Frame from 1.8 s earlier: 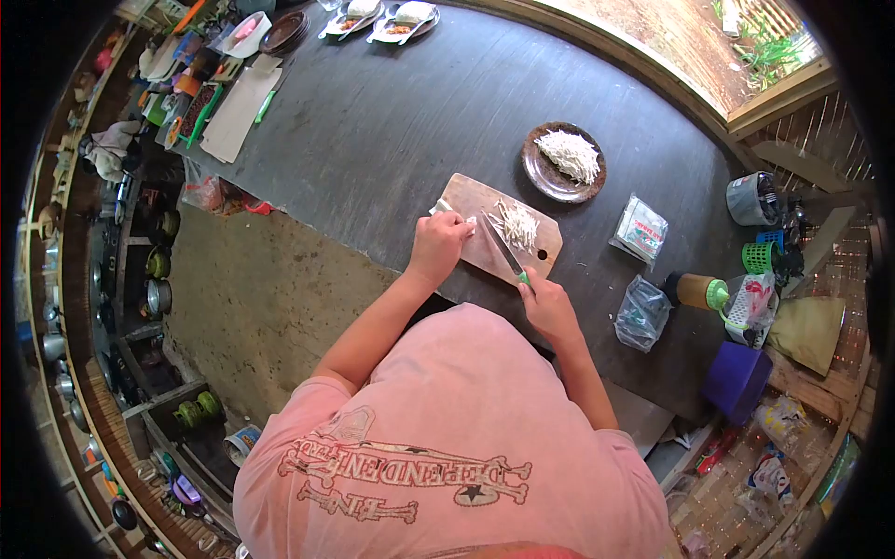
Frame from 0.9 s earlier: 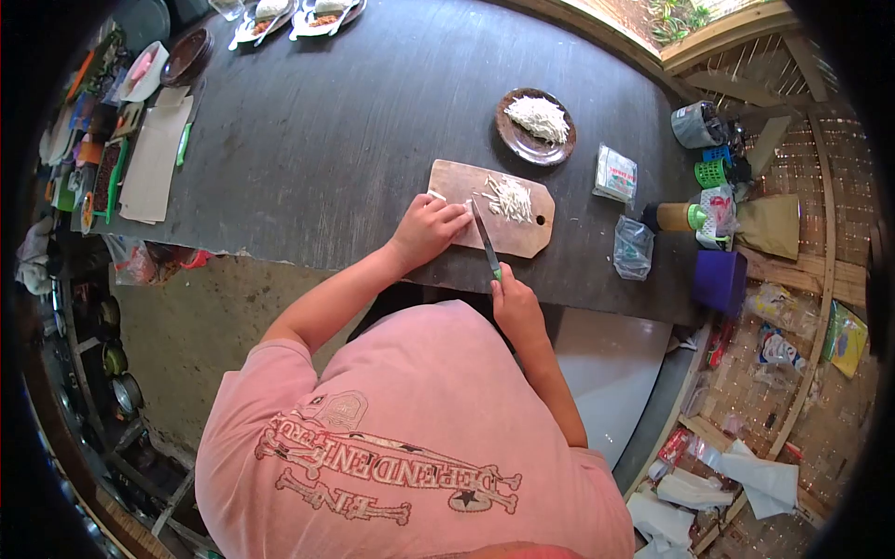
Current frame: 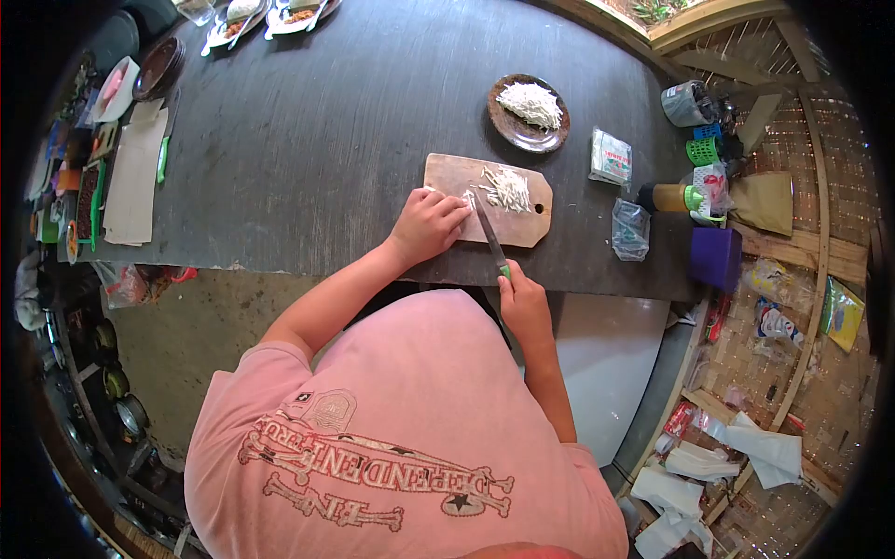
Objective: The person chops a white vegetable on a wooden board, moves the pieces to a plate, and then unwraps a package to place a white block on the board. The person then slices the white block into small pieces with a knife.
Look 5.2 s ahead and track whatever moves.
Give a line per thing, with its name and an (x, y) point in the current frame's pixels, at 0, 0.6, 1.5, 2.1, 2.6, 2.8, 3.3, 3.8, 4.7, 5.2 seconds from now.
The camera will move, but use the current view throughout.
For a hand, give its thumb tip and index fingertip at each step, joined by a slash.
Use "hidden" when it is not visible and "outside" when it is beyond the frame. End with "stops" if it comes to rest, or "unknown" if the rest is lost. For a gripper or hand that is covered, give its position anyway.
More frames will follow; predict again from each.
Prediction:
green-handled knife: (491, 236) (489, 229) (487, 235) (487, 232) (477, 217) (481, 221) (487, 233) stops
right hand: (499, 275)/(505, 259) (497, 266)/(504, 249) (496, 271)/(502, 254) (497, 270)/(505, 251) (483, 258)/(492, 240) (491, 260)/(500, 242) stops

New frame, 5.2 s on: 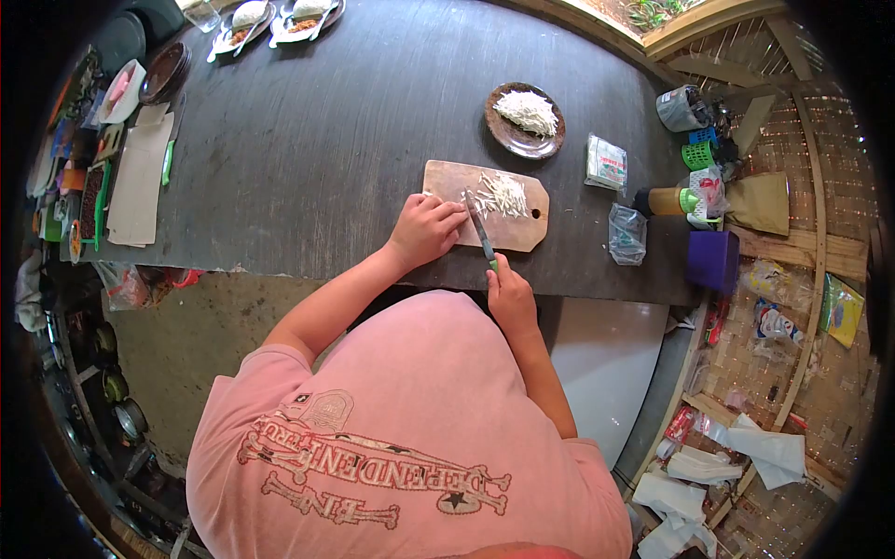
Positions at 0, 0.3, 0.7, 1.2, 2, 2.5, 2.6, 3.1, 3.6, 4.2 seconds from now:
green-handled knife: (482, 235) (482, 236) (471, 209) (485, 237) (481, 235) (482, 239) (482, 239) (496, 236) (485, 225) (501, 226)
right hand: (488, 269)/(495, 250) (487, 270)/(495, 251) (475, 245)/(487, 227) (492, 274)/(499, 257) (489, 273)/(494, 257) (489, 274)/(500, 255) (491, 277)/(501, 260) (502, 274)/(509, 263) (499, 262)/(506, 245) (517, 257)/(518, 239)

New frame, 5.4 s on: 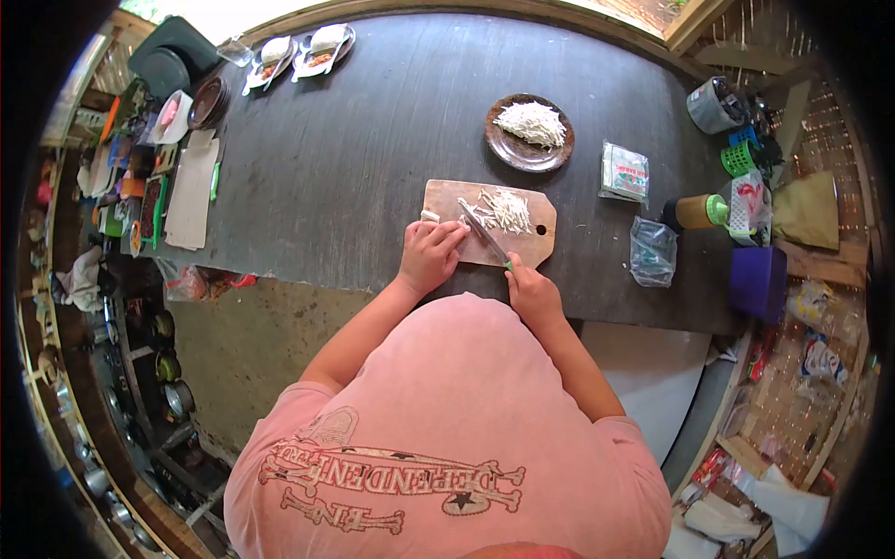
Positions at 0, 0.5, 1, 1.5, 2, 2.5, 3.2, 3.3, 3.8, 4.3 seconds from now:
green-handled knife: (488, 238) (505, 246) (502, 232) (490, 231) (498, 233) (503, 238) (499, 238) (499, 238) (495, 237) (499, 247)

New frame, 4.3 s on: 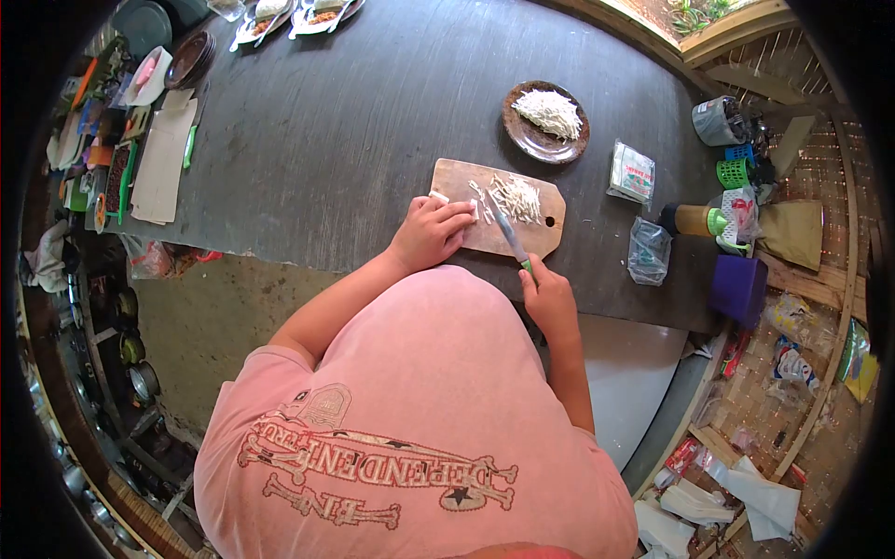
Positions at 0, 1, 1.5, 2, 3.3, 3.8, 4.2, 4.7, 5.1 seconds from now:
green-handled knife: (510, 236) (497, 237) (495, 238) (494, 229) (493, 236) (500, 232) (493, 235) (493, 236) (486, 223)
right hand: (522, 268)/(525, 254) (508, 273)/(513, 257) (506, 275)/(511, 260) (502, 265)/(510, 246) (502, 271)/(508, 254) (506, 272)/(516, 252) (503, 274)/(510, 255) (502, 274)/(510, 253) (498, 256)/(506, 235)

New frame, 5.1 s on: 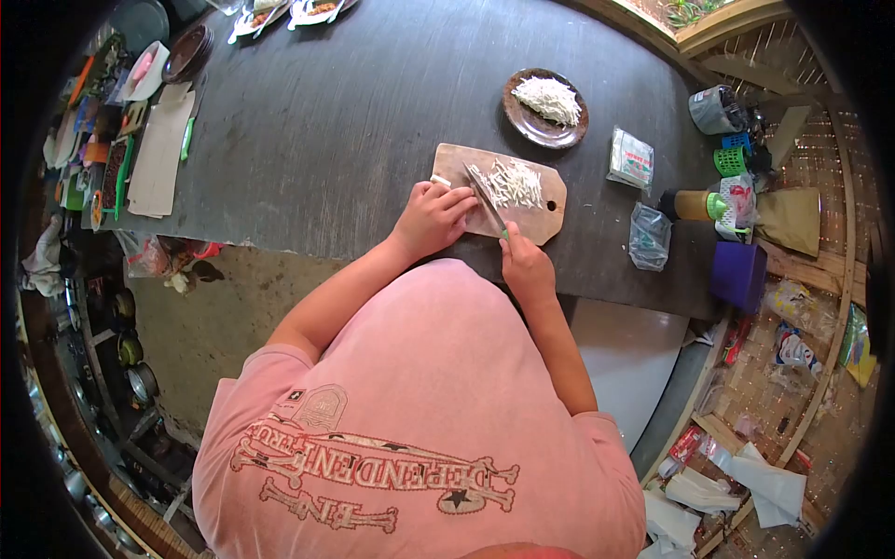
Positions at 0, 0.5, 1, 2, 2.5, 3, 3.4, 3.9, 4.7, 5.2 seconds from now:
green-handled knife: (488, 207) (495, 217) (490, 213) (499, 219) (498, 219) (494, 219) (491, 215) (498, 217) (501, 219) (499, 230)
right hand: (500, 240)/(508, 219) (504, 254)/(512, 234) (498, 251)/(507, 231) (508, 256)/(516, 236) (509, 256)/(517, 235) (505, 259)/(513, 238) (500, 254)/(511, 234) (506, 256)/(515, 236) (507, 259)/(515, 241) (508, 265)/(515, 244)

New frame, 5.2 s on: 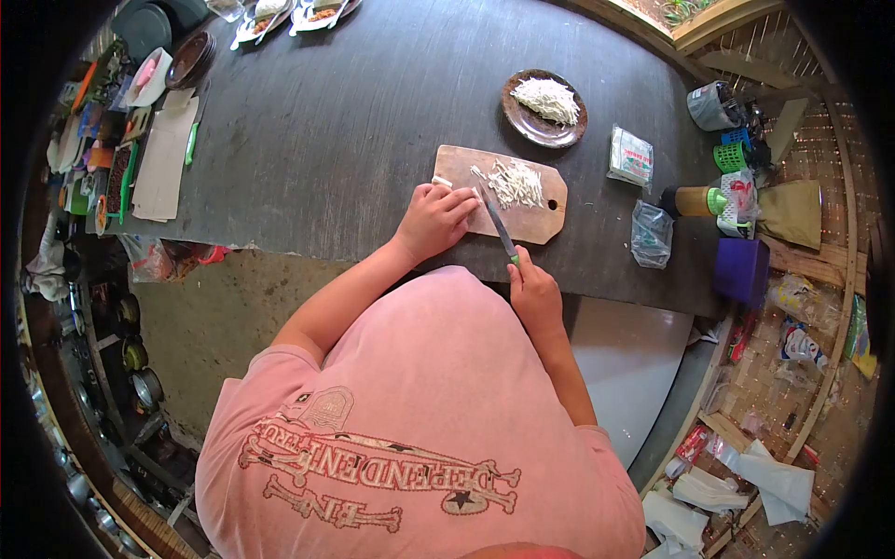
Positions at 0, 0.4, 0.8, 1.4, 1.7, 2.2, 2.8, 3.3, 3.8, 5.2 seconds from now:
green-handled knife: (501, 229) (499, 227) (499, 225) (500, 225) (498, 224) (507, 224) (499, 227) (500, 226) (488, 209) (505, 215)

